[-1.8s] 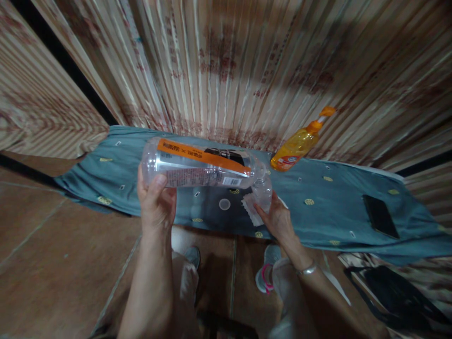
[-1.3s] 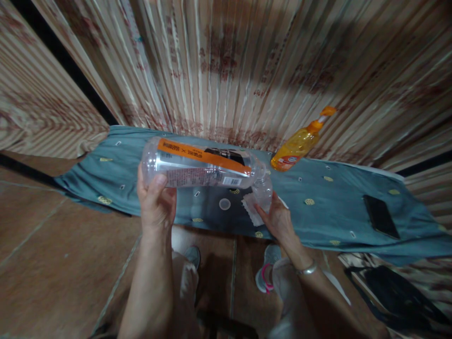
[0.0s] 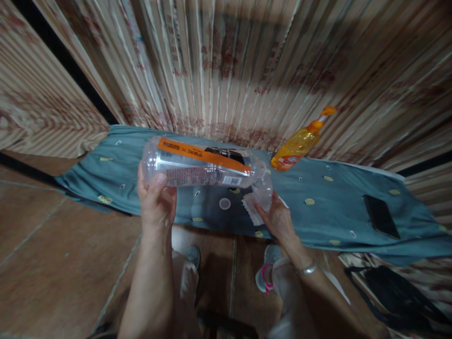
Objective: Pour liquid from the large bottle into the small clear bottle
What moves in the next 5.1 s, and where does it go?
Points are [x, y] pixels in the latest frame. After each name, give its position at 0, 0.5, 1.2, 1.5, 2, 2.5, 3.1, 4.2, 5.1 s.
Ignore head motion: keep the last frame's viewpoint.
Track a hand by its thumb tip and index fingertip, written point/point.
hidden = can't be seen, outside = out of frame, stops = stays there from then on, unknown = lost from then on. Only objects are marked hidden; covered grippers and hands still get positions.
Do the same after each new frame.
large clear bottle with orange and silver label: [199, 163] [199, 163] [199, 163] [199, 163] [199, 163] [199, 162] [199, 163] [201, 163] [210, 161]

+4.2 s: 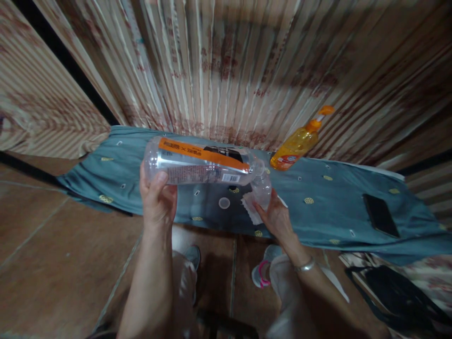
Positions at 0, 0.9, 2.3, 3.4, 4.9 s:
large clear bottle with orange and silver label: [200, 162] [209, 160] [209, 169] [205, 158] [195, 159]
left hand: [169, 172]/[158, 154] [175, 166]/[166, 151] [183, 184]/[172, 159] [176, 161]/[177, 151] [174, 164]/[155, 135]

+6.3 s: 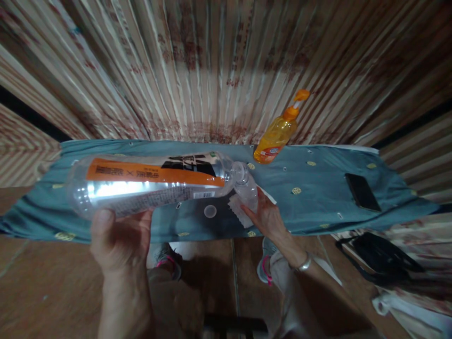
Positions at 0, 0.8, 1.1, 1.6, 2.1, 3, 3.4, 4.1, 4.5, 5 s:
left hand: [113, 206]/[90, 166] [119, 204]/[88, 163] [118, 203]/[85, 162] [117, 206]/[90, 161] [119, 206]/[82, 162] [119, 206]/[92, 163] [119, 205]/[96, 164] [118, 204]/[110, 174] [119, 202]/[104, 169] [117, 198]/[110, 171]

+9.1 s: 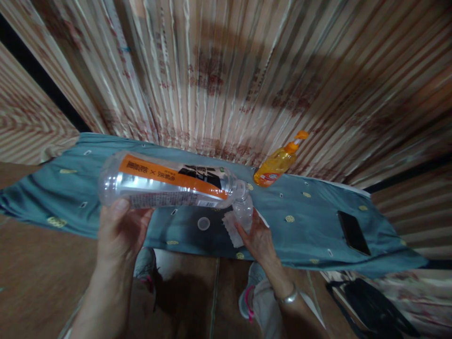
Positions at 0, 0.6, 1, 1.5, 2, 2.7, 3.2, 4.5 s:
left hand: [134, 195]/[131, 171] [134, 195]/[128, 168] [132, 195]/[124, 167] [134, 195]/[129, 170] [132, 196]/[129, 172] [134, 196]/[127, 170] [132, 196]/[126, 165] [133, 195]/[121, 161]

